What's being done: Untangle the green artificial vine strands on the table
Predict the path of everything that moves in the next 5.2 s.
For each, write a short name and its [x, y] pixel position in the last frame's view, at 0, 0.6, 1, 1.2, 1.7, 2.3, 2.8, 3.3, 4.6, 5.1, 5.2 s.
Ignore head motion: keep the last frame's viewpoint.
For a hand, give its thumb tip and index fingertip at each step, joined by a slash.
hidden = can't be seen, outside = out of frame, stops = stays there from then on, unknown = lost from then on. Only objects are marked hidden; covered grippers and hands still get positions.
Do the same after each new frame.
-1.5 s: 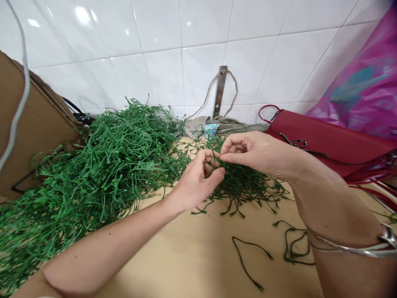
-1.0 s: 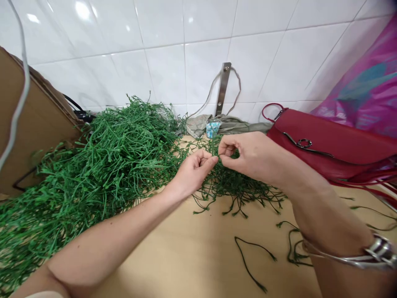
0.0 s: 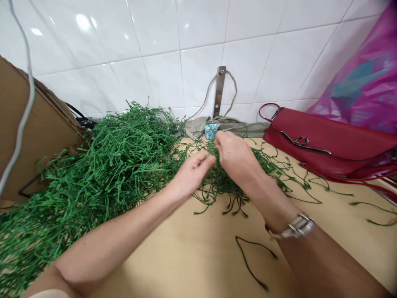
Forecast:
tangled bunch of green vine strands: [214, 157] [216, 159] [215, 158] [215, 159] [213, 157] [213, 156] [208, 154] [207, 155] [200, 157] [205, 164] [207, 162]
left hand: [225, 160]/[211, 172] [224, 160]/[211, 174] [220, 159]/[211, 172] [219, 160]/[208, 172] [219, 159]/[209, 172] [219, 156]/[211, 168] [213, 148]/[208, 160] [208, 147]/[205, 156] [200, 138]/[195, 151] [210, 146]/[208, 154] [208, 145]/[207, 151]
right hand: [225, 145]/[221, 150] [220, 155]/[216, 157] [227, 145]/[221, 148] [220, 155]/[219, 159] [222, 154]/[219, 159] [233, 144]/[230, 148] [211, 161]/[215, 170] [213, 156]/[213, 161] [204, 160]/[213, 172] [224, 158]/[223, 160] [218, 159]/[219, 164]

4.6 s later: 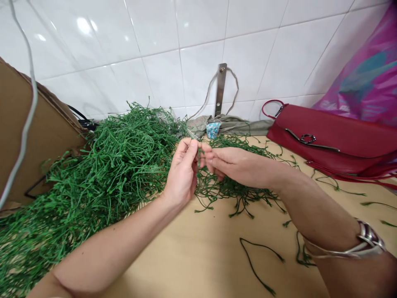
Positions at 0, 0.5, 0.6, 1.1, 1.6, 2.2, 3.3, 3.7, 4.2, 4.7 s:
tangled bunch of green vine strands: [201, 157] [207, 164] [209, 162] [213, 153] [215, 153] [215, 153] [211, 154] [209, 156] [209, 158] [209, 165]
left hand: [202, 138]/[197, 151] [212, 145]/[209, 153] [210, 145]/[209, 151] [215, 142]/[222, 148] [212, 146]/[211, 158] [214, 149]/[211, 157] [210, 154]/[205, 143] [210, 152]/[208, 149] [216, 144]/[202, 157] [221, 151]/[204, 163]
right hand: [206, 160]/[215, 172] [227, 157]/[225, 160] [220, 159]/[221, 163] [217, 135]/[223, 149] [218, 151]/[222, 154] [215, 140]/[225, 153] [208, 146]/[217, 139] [209, 146]/[215, 143] [210, 138]/[223, 137] [249, 137]/[254, 127]

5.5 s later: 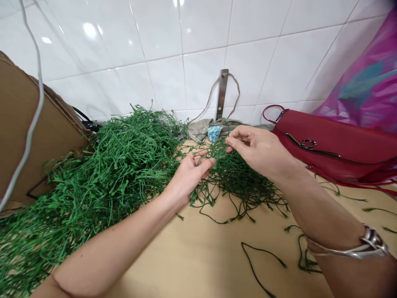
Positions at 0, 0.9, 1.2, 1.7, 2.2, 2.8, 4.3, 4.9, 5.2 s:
tangled bunch of green vine strands: [214, 161] [211, 167] [210, 163] [224, 148] [209, 147] [205, 149] [218, 155] [216, 159] [220, 161]
single green vine strand: [227, 142] [301, 116] hidden hidden hidden hidden hidden hidden hidden
left hand: [215, 158]/[207, 152] [218, 163]/[207, 152] [221, 164]/[206, 148] [220, 162]/[218, 148] [209, 145]/[204, 154] [215, 148]/[205, 155] [214, 144]/[225, 158] [216, 155]/[221, 165] [220, 163]/[221, 170]
right hand: [226, 140]/[230, 146] [276, 124]/[274, 132] [246, 141]/[241, 136] [221, 135]/[235, 139] [212, 152]/[220, 151] [204, 157]/[212, 158] [234, 144]/[232, 153] [228, 148]/[212, 146] [228, 155]/[228, 157]

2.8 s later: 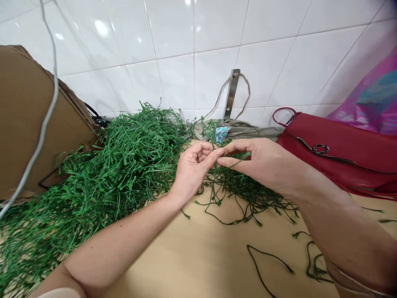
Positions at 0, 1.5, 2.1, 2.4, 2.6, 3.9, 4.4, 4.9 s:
tangled bunch of green vine strands: [216, 149] [227, 156] [225, 160] [229, 162] [227, 159] [226, 158] stops
left hand: [226, 149]/[216, 155] [226, 144]/[236, 159] [226, 156]/[231, 166] [229, 164]/[230, 172] [225, 155]/[227, 168] [224, 153]/[230, 165] [226, 157]/[223, 170] [222, 151]/[224, 167]
right hand: [215, 157]/[221, 159] [244, 146]/[241, 154] [239, 149]/[222, 146] [238, 157]/[238, 159] [234, 145]/[238, 148] [238, 150]/[222, 146] [235, 154]/[229, 161] [266, 144]/[262, 145]

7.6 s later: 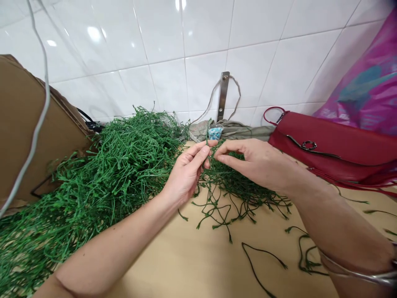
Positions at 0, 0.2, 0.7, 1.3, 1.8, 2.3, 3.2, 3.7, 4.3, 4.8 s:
tangled bunch of green vine strands: [211, 154] [211, 153] [210, 154] [206, 152] [210, 155] [215, 151] [215, 151] [220, 155] [208, 157] [211, 156]
left hand: [213, 145]/[216, 145] [211, 146]/[215, 142] [212, 147]/[214, 144] [214, 150]/[207, 150] [223, 154]/[215, 151] [216, 153]/[210, 160] [221, 153]/[212, 161] [227, 155]/[217, 163] [215, 146]/[207, 159] [227, 160]/[218, 165]
right hand: [218, 157]/[214, 163] [215, 153]/[215, 163] [219, 160]/[218, 164] [218, 153]/[212, 154] [220, 147]/[214, 153] [222, 145]/[219, 148] [219, 152]/[221, 156] [219, 162]/[228, 158] [244, 137]/[254, 137] [219, 161]/[223, 162]

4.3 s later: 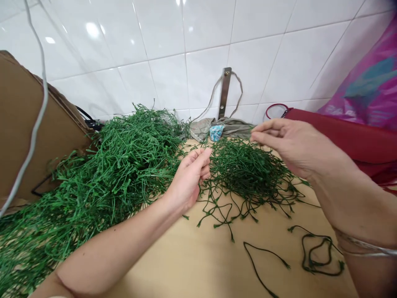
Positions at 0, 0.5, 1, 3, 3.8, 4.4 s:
tangled bunch of green vine strands: [210, 156] [213, 154] [208, 151] [198, 160] [142, 123] hidden
left hand: [217, 144]/[208, 158] [229, 159]/[220, 163] [217, 151]/[211, 158] [198, 133]/[195, 141] [139, 99]/[136, 105] outside/[7, 72]
right hand: [247, 135]/[257, 135] [220, 160]/[224, 161] [222, 149]/[221, 150] unknown

